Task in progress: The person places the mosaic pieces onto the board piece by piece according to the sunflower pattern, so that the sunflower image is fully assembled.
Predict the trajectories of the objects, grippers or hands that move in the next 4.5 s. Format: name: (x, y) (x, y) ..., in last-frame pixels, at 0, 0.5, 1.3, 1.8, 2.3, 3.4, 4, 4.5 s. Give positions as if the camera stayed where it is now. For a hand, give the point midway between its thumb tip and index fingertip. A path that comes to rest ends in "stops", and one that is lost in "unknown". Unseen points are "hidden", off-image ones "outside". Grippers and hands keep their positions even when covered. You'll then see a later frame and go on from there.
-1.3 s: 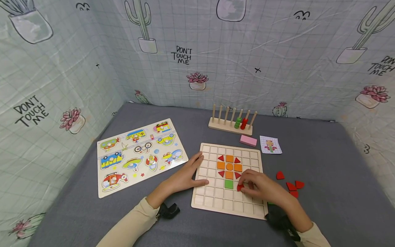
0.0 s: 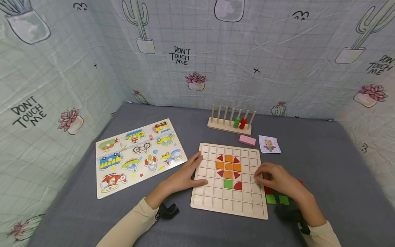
red quarter-circle tile: (279, 175) (279, 175) (274, 174) (269, 176) (256, 183) (246, 186) stops
right hand: (254, 180) (271, 178) (273, 177) (267, 179) (254, 186) (244, 189) (254, 183) (264, 188)

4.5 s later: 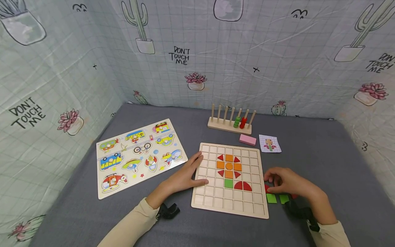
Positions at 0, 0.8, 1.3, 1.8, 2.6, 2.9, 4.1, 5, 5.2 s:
red quarter-circle tile: (267, 188) (268, 183) (267, 180) (268, 179) (241, 183) (233, 183) (219, 182) stops
right hand: (265, 187) (264, 185) (264, 184) (263, 182) (237, 185) (229, 186) (216, 184) (246, 179) (253, 178)

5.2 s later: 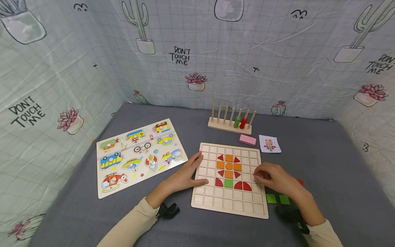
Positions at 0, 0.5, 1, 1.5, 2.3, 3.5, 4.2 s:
red quarter-circle tile: (290, 184) (290, 184) (290, 184) (290, 183) (276, 179) (231, 185) (216, 183)
right hand: (253, 178) (275, 181) (286, 186) (285, 185) (270, 180) (225, 189) (210, 188)

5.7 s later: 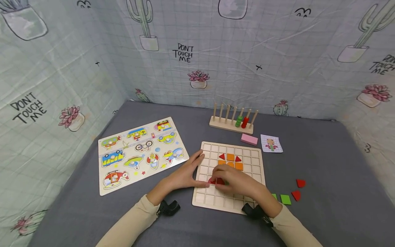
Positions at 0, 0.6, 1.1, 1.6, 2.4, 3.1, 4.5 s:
green square tile: (274, 196) (274, 196) (274, 196) (272, 197) (272, 192) (255, 196) (231, 193)
right hand: (213, 186) (231, 185) (257, 189) (269, 198) (270, 194) (252, 200) (230, 199)

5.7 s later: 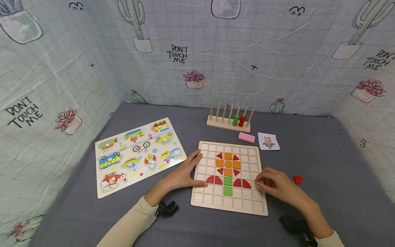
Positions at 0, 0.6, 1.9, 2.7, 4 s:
red quarter-circle tile: (298, 180) hidden (294, 177) (290, 177) (258, 186)
right hand: (255, 186) (282, 176) (290, 180) (287, 179) (252, 189)

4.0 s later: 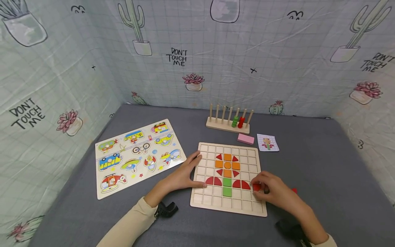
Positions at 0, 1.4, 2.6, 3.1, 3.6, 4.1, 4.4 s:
red quarter-circle tile: (257, 187) (235, 194) stops
red quarter-circle tile: (294, 191) (294, 191) hidden (293, 191) (284, 186) (279, 183) (273, 182)
right hand: (251, 190) (235, 196) (283, 188) (290, 194) (282, 189) (275, 185) (271, 183)

